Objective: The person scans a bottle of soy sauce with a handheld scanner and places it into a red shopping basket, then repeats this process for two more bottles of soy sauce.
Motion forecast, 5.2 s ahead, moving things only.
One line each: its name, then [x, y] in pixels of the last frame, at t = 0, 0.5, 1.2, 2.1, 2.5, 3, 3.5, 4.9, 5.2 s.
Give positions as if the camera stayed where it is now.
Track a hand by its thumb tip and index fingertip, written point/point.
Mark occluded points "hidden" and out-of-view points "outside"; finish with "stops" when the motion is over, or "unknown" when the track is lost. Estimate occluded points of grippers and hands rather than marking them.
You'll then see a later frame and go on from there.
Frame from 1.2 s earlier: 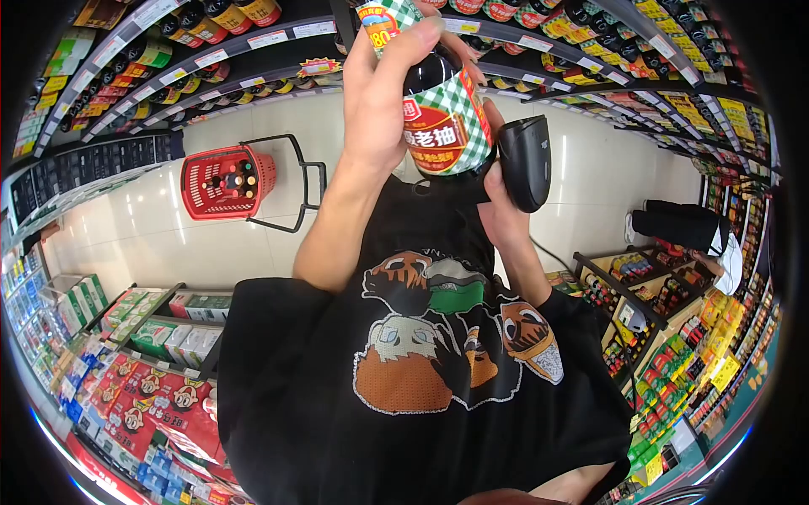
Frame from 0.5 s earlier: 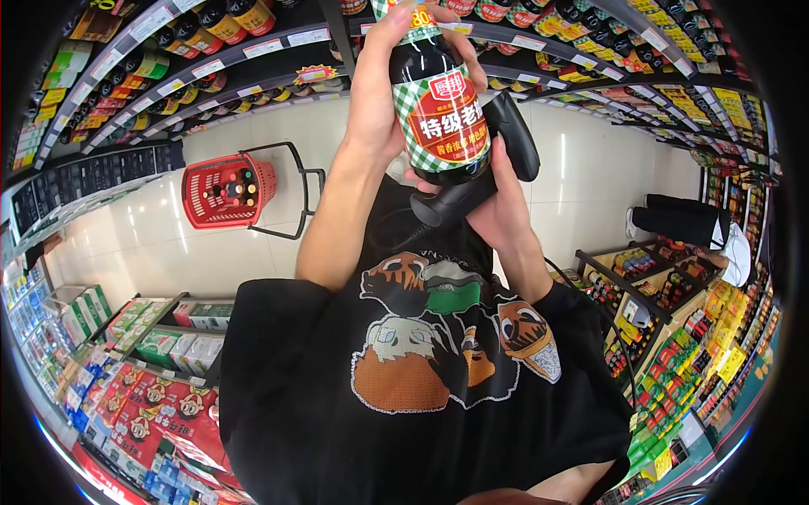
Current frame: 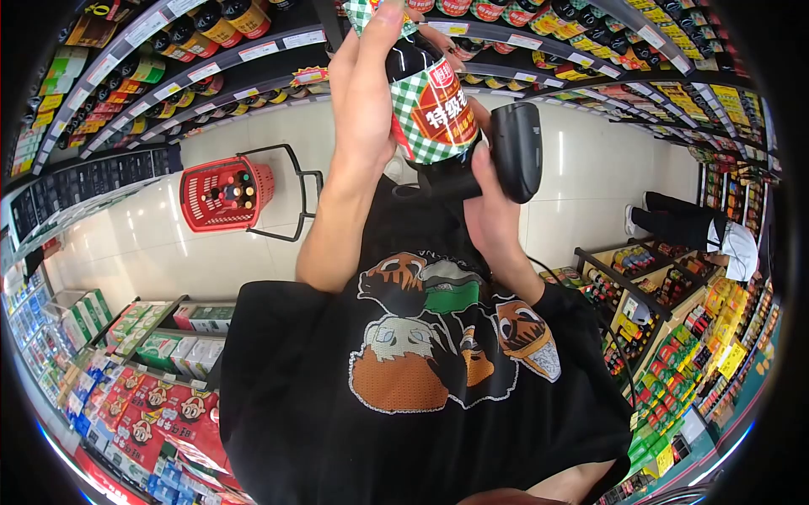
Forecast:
soy sauce bottle with green checkered label: [418, 83] [418, 82] [428, 84] [364, 99] [337, 108] [320, 137] [342, 247] [218, 379] [193, 355]
black handheld barcode scanner: [509, 155] [498, 143] [507, 152] [524, 144] [469, 210] [465, 236] [485, 323] [291, 342] [232, 319]
left hand: [382, 11]/[425, 20] [366, 7]/outside [402, 18]/[427, 25] [308, 42]/[350, 51] [301, 70]/[337, 72] [307, 113]/[334, 108] [333, 236]/[350, 216] [176, 415]/[156, 381] [177, 378]/[164, 362]
right hand: [474, 144]/[477, 105] [499, 123]/[440, 109] [498, 139]/[469, 116] [501, 138]/[472, 132] [460, 252]/[466, 225] [461, 277]/[470, 255] [483, 355]/[488, 334] [274, 349]/[261, 312] [223, 333]/[218, 302]

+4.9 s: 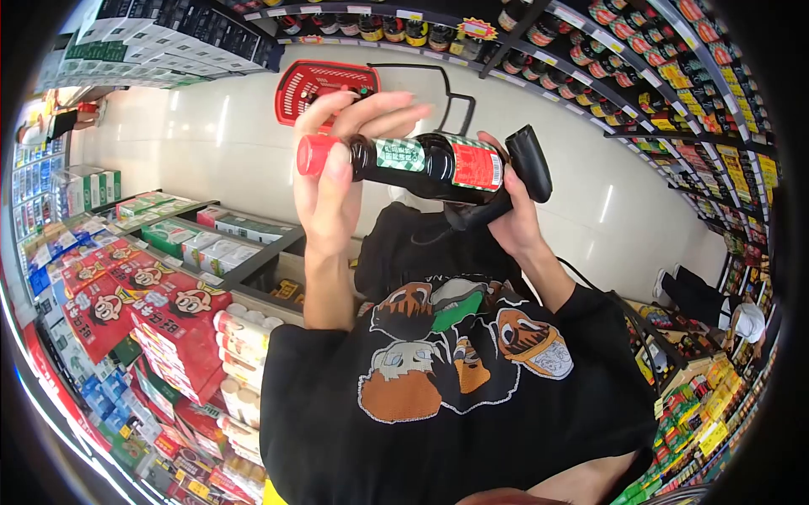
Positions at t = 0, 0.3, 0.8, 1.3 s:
soy sauce bottle with green checkered label: [417, 164] [331, 155] [283, 104] [291, 82]
black handheld barcode scanner: [523, 169] [443, 124] [350, 50] [335, 61]
left hand: [330, 156]/[333, 84] [271, 180]/[268, 145] [249, 134]/[265, 133] [288, 92]/[288, 107]
right hand: [512, 163]/[481, 135] [415, 136]/[406, 113] [325, 62]/[329, 59] [312, 68]/[318, 69]

